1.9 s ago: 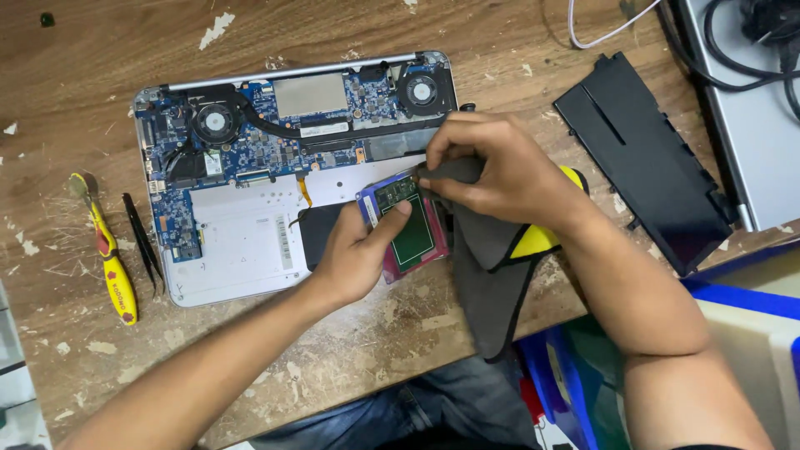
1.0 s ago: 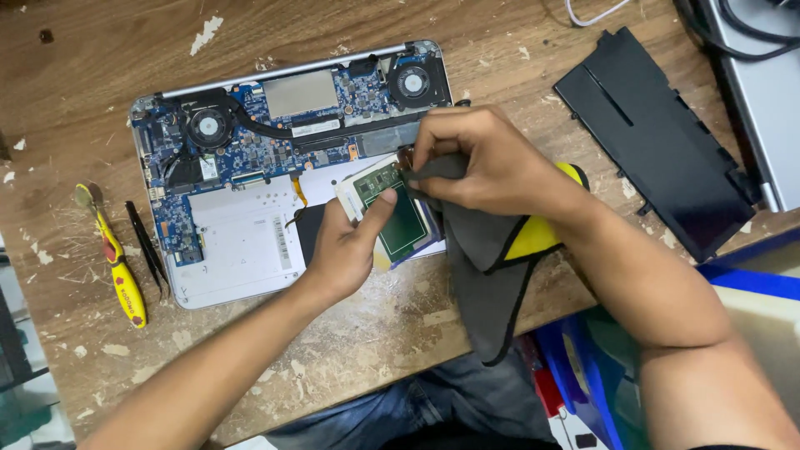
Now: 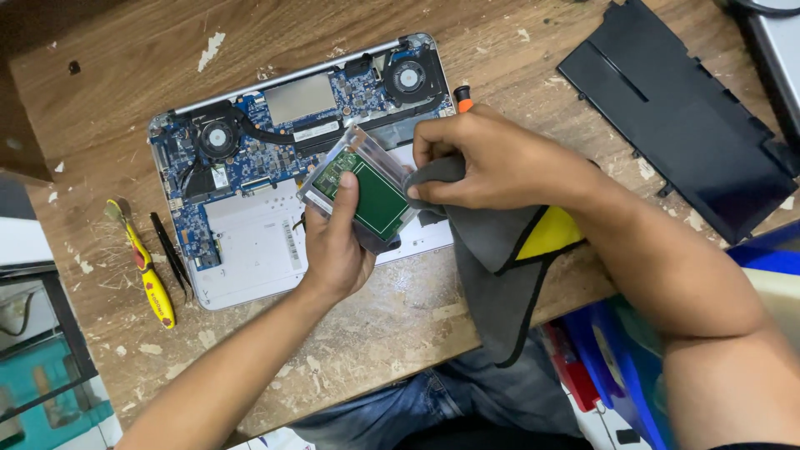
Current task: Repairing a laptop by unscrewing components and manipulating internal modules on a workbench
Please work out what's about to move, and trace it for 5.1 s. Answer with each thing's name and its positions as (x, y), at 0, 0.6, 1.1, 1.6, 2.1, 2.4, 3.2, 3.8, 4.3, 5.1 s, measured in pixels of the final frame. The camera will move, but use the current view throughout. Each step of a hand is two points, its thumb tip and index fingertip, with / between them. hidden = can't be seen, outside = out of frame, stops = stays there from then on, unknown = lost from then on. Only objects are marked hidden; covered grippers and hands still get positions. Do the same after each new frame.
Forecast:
green touchpad board in metal frame: (361, 191) (370, 197) (383, 205) (365, 195) (365, 194) (364, 200) (371, 194) (346, 183) (352, 188) (373, 200)
gray and yellow microfiber cloth: (502, 247) (497, 250) (484, 242) (491, 254) (501, 241) (487, 248) (474, 238) (487, 244) (488, 248) (493, 251)
left hand: (347, 170)/(360, 160) (370, 177)/(368, 160) (389, 182)/(395, 171) (360, 166)/(368, 161) (359, 177)/(359, 161) (379, 181)/(364, 159) (382, 183)/(366, 149) (336, 170)/(329, 140) (353, 178)/(343, 156) (383, 186)/(380, 157)
right hand: (425, 192)/(427, 174) (423, 192)/(422, 178) (403, 170)/(419, 159) (415, 198)/(421, 183) (441, 189)/(433, 176) (428, 199)/(418, 186) (414, 173)/(419, 147) (412, 184)/(422, 170) (408, 189)/(413, 179) (415, 193)/(419, 185)

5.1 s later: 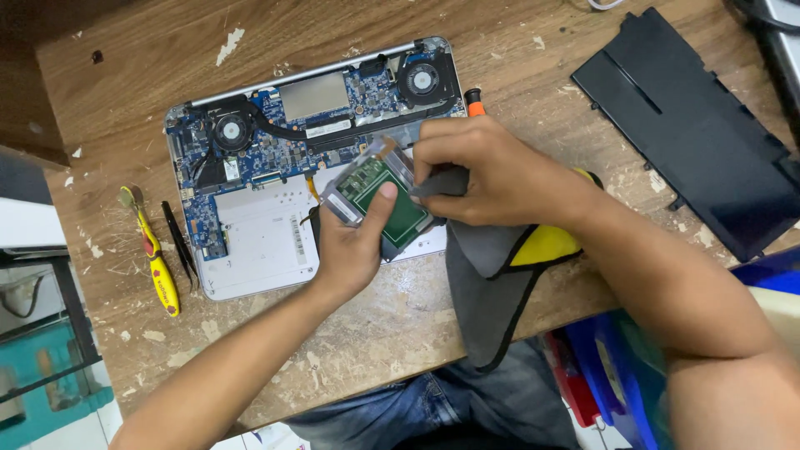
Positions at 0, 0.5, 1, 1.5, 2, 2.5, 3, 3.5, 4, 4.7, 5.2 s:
green touchpad board in metal frame: (380, 199) (373, 188) (353, 176) (355, 186) (351, 181) (356, 181) (360, 177) (377, 188) (365, 185) (379, 199) (396, 211)
gray and yellow microfiber cloth: (498, 255) (482, 234) (491, 248) (482, 242) (476, 264) (475, 256) (469, 242) (472, 243) (478, 249) stops
left hand: (391, 185)/(389, 157) (376, 178)/(366, 152) (342, 169)/(334, 135) (392, 193)/(403, 181) (389, 188)/(370, 157) (393, 196)/(374, 165) (393, 189)/(385, 163) (409, 204)/(408, 179) (380, 187)/(396, 176) (397, 195)/(395, 144) (416, 210)/(421, 198)
right hand: (422, 194)/(427, 186) (412, 139)/(437, 137) (419, 180)/(435, 165) (416, 167)/(432, 157) (401, 199)/(404, 187) (418, 195)/(423, 184) (411, 147)/(443, 150) (417, 168)/(437, 158) (428, 191)/(446, 179) (441, 186)/(438, 180) (419, 176)/(429, 170)

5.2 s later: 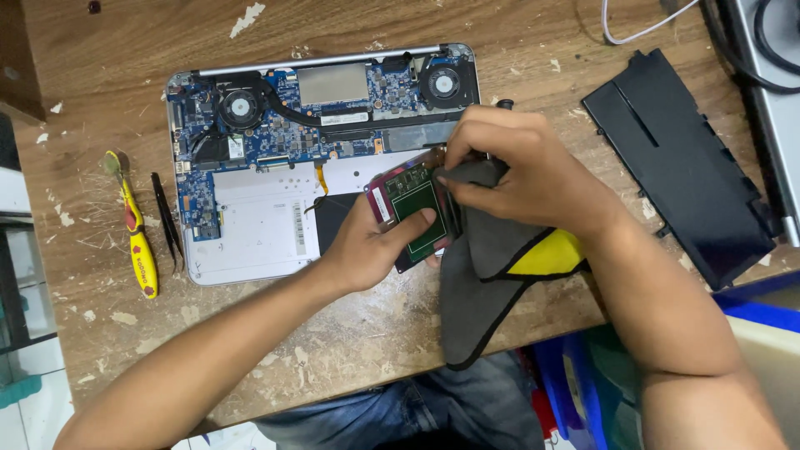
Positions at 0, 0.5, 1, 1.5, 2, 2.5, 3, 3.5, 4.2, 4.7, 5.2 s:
green touchpad board in metal frame: (414, 210) (416, 215) (392, 166) (391, 174) (393, 171) (409, 186) (395, 173) (391, 172) stops
gray and yellow microfiber cloth: (495, 257) (496, 253) (497, 250) (507, 259) (504, 251) (498, 240) (503, 251) stops
left hand: (436, 211)/(440, 200) (439, 220)/(440, 189) (409, 201)/(422, 178) (413, 187)/(408, 173) (413, 186)/(412, 172) (433, 201)/(429, 188) (381, 162)/(415, 168) (379, 161)/(410, 170) (375, 161)/(407, 169) (373, 157)/(400, 159) (372, 159)/(401, 157)
right hand: (443, 177)/(457, 172) (449, 173)/(463, 161) (457, 167)/(476, 151) (456, 186)/(470, 179) (447, 186)/(467, 174) (450, 158)/(473, 142) (446, 182)/(462, 171) (453, 189)/(464, 179) (458, 183)/(475, 174) (458, 182)/(472, 167) (448, 192)/(465, 181)

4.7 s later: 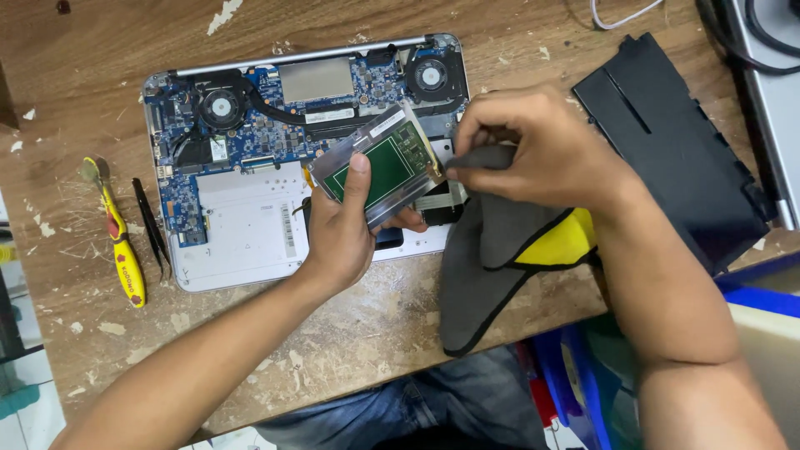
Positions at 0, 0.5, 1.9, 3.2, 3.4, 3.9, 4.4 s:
green touchpad board in metal frame: (376, 166) (377, 167) (403, 189) (378, 171) (381, 171) (400, 189) (392, 182)
gray and yellow microfiber cloth: (501, 246) (500, 251) (490, 232) (499, 262) (498, 265) (492, 250) (494, 252)
left hand: (360, 157)/(390, 157) (360, 159)/(390, 154) (397, 175)/(428, 200) (376, 168)/(390, 156) (397, 176)/(402, 164) (416, 194)/(422, 184) (407, 186)/(413, 168)
right hand: (450, 179)/(463, 164) (439, 190)/(456, 178) (446, 138)/(471, 129) (447, 203)/(445, 191) (438, 204)/(442, 195) (431, 178)/(441, 163) (434, 189)/(437, 178)

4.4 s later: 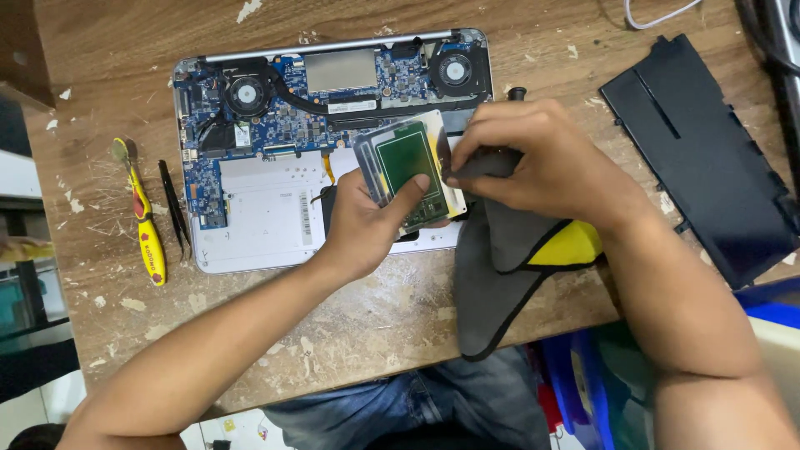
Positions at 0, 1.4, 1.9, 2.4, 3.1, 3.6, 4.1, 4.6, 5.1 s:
green touchpad board in metal frame: (410, 174) (392, 161) (419, 194) (411, 182) (414, 200) stops
gray and yellow microfiber cloth: (510, 249) (520, 255) (520, 236) (510, 238) (514, 242) (514, 246) (513, 251) (519, 250) (518, 255)
left hand: (425, 179)/(432, 161) (408, 168)/(405, 148) (438, 197)/(431, 203) (432, 189)/(421, 153) (446, 203)/(426, 205) (451, 205)/(438, 184) (452, 201)/(442, 194) (451, 209)/(430, 206) (448, 204)/(442, 180)
right hand: (452, 183)/(457, 172) (456, 193)/(448, 186) (449, 145)/(469, 136) (453, 157)/(459, 141) (451, 161)/(463, 150) (460, 163)/(472, 151) (459, 178)/(464, 171) (452, 163)/(483, 161) (452, 178)/(464, 174)

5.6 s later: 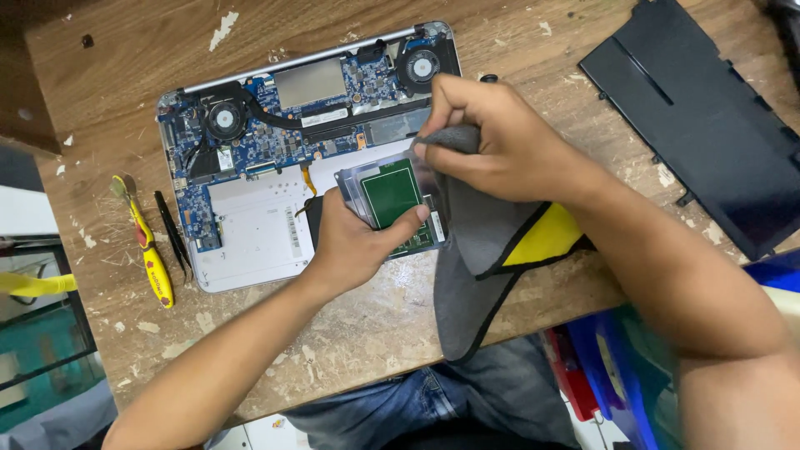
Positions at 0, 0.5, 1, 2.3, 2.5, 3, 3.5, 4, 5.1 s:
green touchpad board in metal frame: (392, 204) (398, 214) (397, 212) (393, 205) (393, 204) (374, 190) (361, 181) (365, 185) (394, 206)
left hand: (426, 205)/(424, 175) (430, 214)/(421, 196) (430, 213)/(419, 201) (425, 206)/(414, 195) (422, 206)/(410, 183) (392, 185)/(384, 174) (381, 177)/(368, 162) (389, 180)/(373, 175) (411, 204)/(406, 204)
right hand: (413, 152)/(435, 141) (421, 177)/(434, 162) (427, 175)/(439, 163) (414, 164)/(427, 152) (412, 175)/(420, 163) (423, 205)/(416, 196) (433, 213)/(430, 198) (418, 195)/(414, 183) (413, 170)/(419, 150)

